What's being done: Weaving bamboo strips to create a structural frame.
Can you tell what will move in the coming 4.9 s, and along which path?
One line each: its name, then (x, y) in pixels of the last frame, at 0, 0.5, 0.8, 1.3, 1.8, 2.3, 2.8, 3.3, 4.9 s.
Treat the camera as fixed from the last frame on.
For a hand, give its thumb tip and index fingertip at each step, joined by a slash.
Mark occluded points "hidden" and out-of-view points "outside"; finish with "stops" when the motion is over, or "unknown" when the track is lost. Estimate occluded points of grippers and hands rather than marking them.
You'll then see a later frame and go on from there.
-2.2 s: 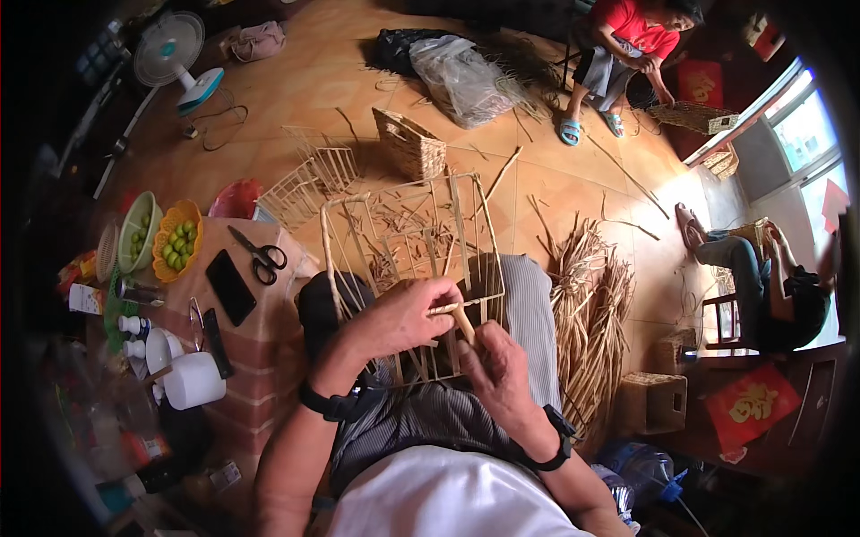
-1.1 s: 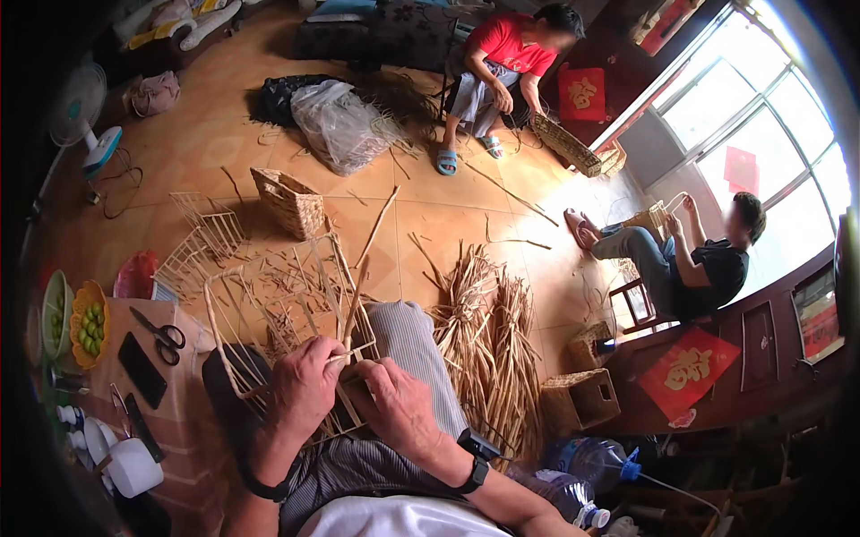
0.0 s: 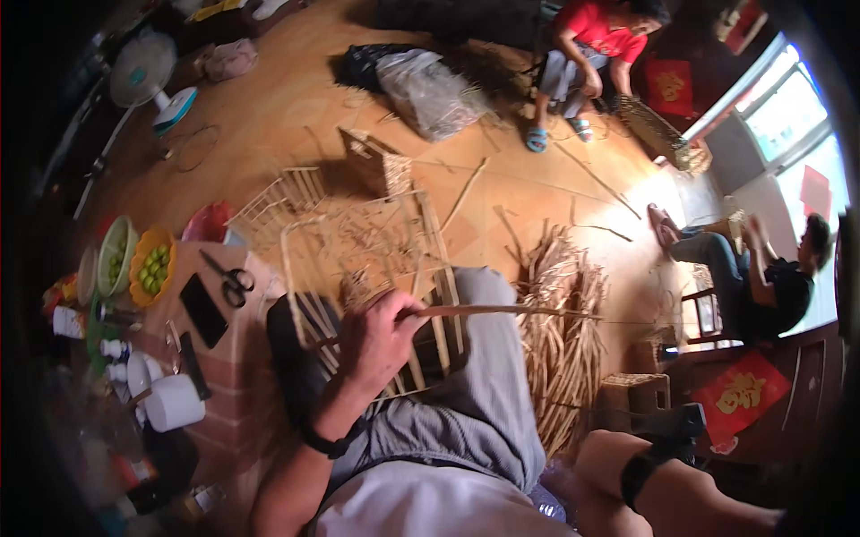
rectangular open basket frame: (370, 289) (377, 299) (387, 278) (386, 276) (379, 286) (364, 290) (378, 289) stops
flat tan wrapping strip: (490, 310) (494, 275) (499, 276) (500, 269) (498, 249) (428, 255) (437, 325) (442, 326) (452, 325)
left hand: (422, 316)/(415, 311) (439, 310)/(429, 304) (446, 308)/(432, 302) (444, 305)/(431, 298) (430, 304)/(426, 299) (422, 315)/(421, 304) (433, 320)/(427, 314) (430, 312)/(424, 300) (434, 304)/(436, 301)

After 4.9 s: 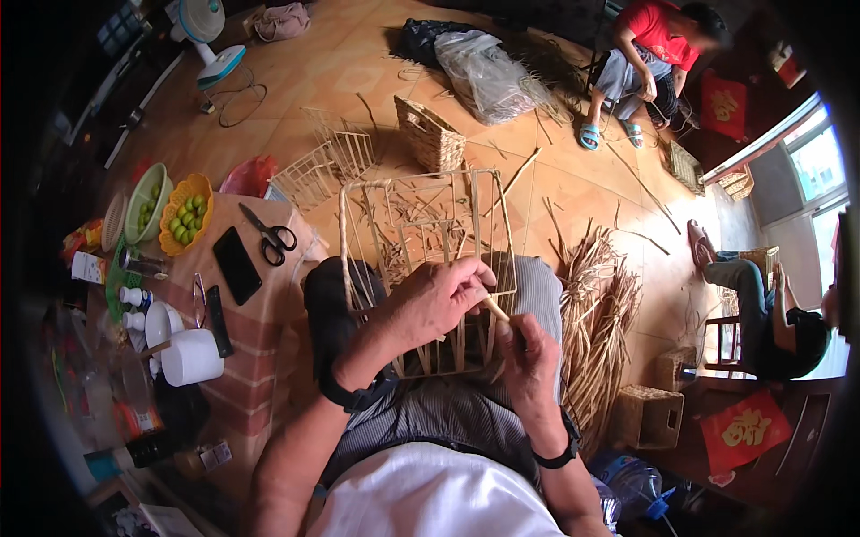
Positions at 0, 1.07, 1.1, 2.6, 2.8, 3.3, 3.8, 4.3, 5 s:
flat tan wrapping strip: (496, 310) (494, 268) (494, 268) (492, 240) (491, 246) (494, 305) (489, 285) (487, 287) (493, 243)
right hand: (498, 325)/(509, 329) (517, 261)/(542, 237) (521, 269)/(546, 245) (490, 252)/(507, 240) (496, 296)/(516, 277) (495, 323)/(510, 312) (498, 285)/(512, 282) (494, 295)/(504, 290) (488, 242)/(502, 227)

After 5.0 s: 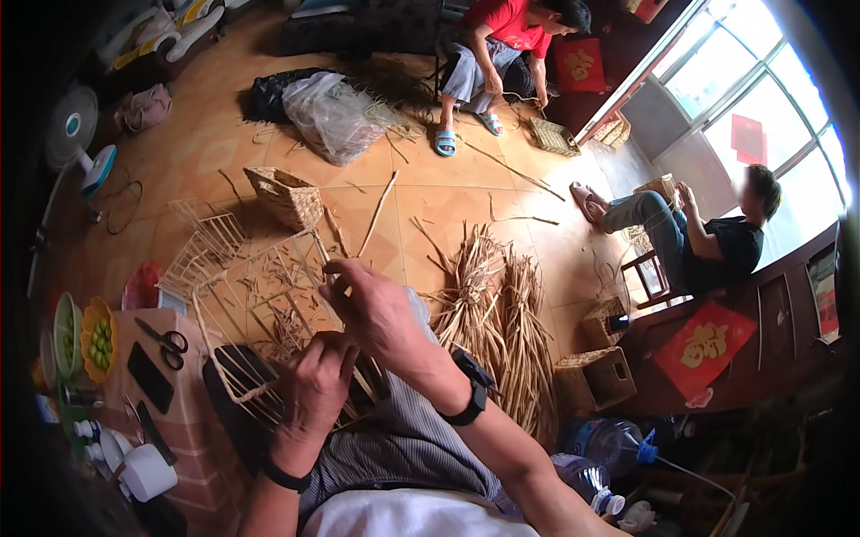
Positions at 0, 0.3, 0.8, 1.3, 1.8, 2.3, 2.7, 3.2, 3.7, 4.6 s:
rectangular open basket frame: (279, 329) (279, 329) (284, 329) (285, 330) (281, 329) (278, 332) (316, 316) (351, 375) (356, 370) (363, 357)
flat tan wrapping strip: (336, 295) (356, 344) (361, 346) (353, 318) (362, 339) (367, 352) (357, 385) (388, 395) (386, 419) (394, 412)
left hand: (349, 351)/(345, 341) (356, 347)/(353, 340) (354, 351)/(353, 343) (357, 346)/(348, 331) (359, 348)/(355, 337) (359, 351)/(352, 344) (344, 379)/(344, 370) (374, 399)/(373, 387) (374, 414)/(359, 409) (377, 413)/(350, 406)
right hand: (328, 297)/(337, 279) (363, 360)/(374, 339) (368, 360)/(378, 348) (358, 308)/(358, 298) (373, 335)/(379, 321) (373, 365)/(376, 355) (370, 396)/(372, 390) (405, 400)/(408, 397) (400, 427)/(405, 428) (445, 396)/(445, 390)

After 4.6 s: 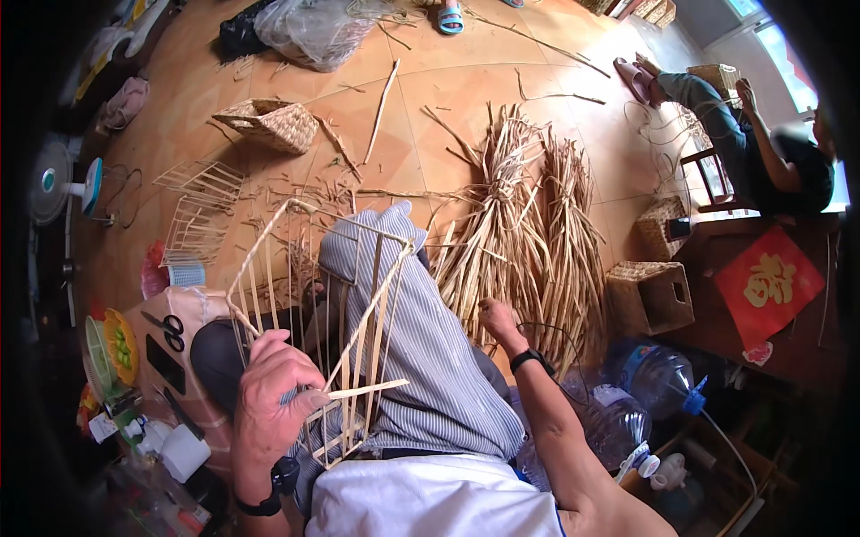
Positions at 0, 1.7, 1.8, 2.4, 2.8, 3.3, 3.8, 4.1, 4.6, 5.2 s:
rectangular open basket frame: (322, 322) (328, 309) stops
flat tan wrapping strip: (367, 389) (376, 386) stops
left hand: (341, 398)/(314, 385) (357, 400)/(330, 388) stops
right hand: (481, 312)/(482, 303) (480, 297)/(483, 297) (483, 296)/(484, 298) (483, 302)/(485, 306) (451, 320)/(451, 309) (444, 295)/(441, 287) (443, 289)/(443, 284) (472, 308)/(475, 304) (470, 340)/(472, 342) (493, 316)/(498, 309)

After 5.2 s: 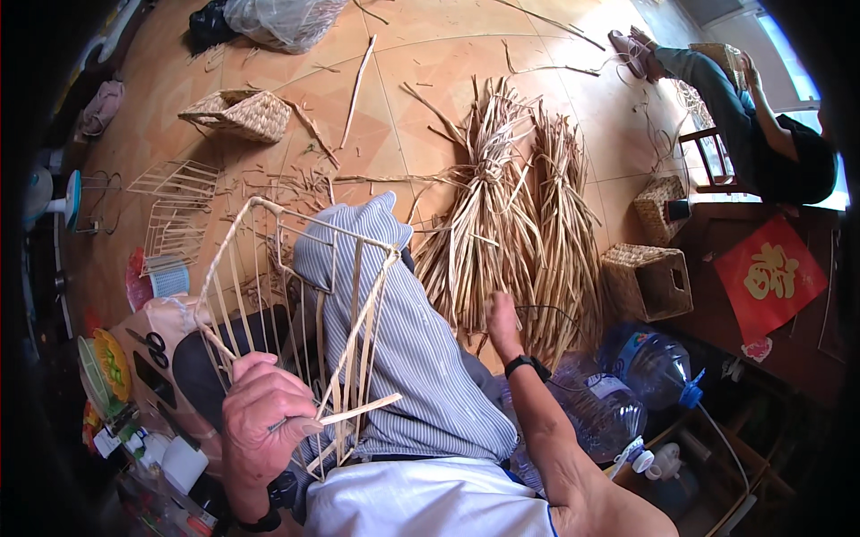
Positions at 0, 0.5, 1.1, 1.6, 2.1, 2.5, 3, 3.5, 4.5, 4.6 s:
rectangular open basket frame: (300, 326) (303, 323) (302, 322) (304, 319) (304, 317) (303, 323) (301, 324) (304, 318) (310, 314) (310, 312)
right hand: (486, 302)/(491, 295) (490, 298)/(497, 299) (508, 290)/(516, 280) (500, 281)/(505, 277) (489, 276)/(490, 287) (485, 301)/(482, 304) (498, 303)/(505, 293) (483, 282)/(491, 285) (459, 272)/(471, 265) (461, 263)/(467, 257)

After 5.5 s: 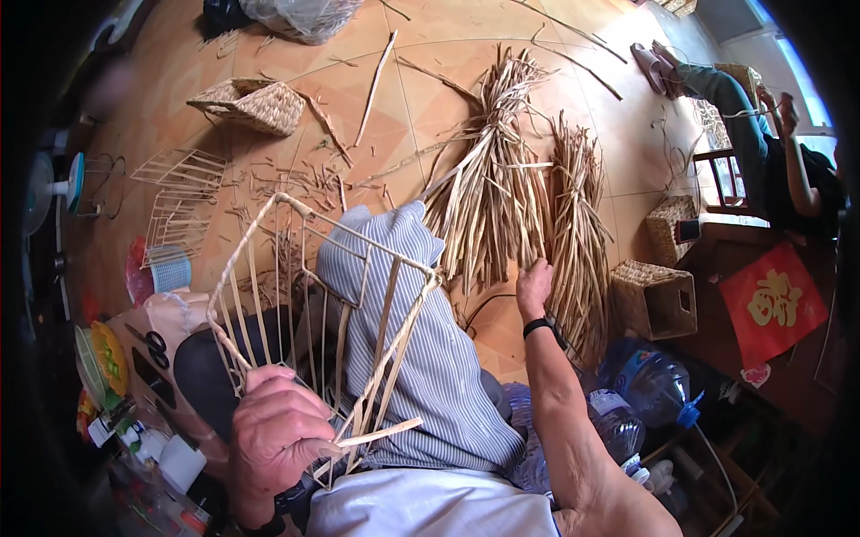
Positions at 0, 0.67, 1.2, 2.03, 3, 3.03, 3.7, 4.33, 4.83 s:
rectangular open basket frame: (321, 333) (318, 331) (316, 334) (301, 360) (290, 395) (291, 395) (301, 386) (305, 384) (290, 397)
flat tan wrapping strip: (379, 434) (375, 434) (374, 435) (341, 415) (337, 412) (338, 412) (348, 416) (328, 411) (325, 397)
single tan straw strip: hidden hidden (479, 288) (520, 260) (325, 435) (326, 435) (318, 424) (303, 423) (307, 422)
left hand: (353, 456)/(327, 436) (345, 450)/(319, 439) (347, 456)/(319, 440) (306, 420)/(291, 404) (322, 433)/(321, 407) (323, 433)/(321, 407) (330, 420)/(325, 397) (334, 411)/(328, 393) (319, 423)/(314, 399)
right hand: (521, 269)/(536, 261) (470, 255)/(473, 250) (472, 296)/(473, 291) (521, 269)/(512, 262) (346, 420)/(362, 408) (347, 418)/(364, 409) (368, 430)/(345, 434) (328, 431)/(304, 428) (330, 368)/(327, 359)

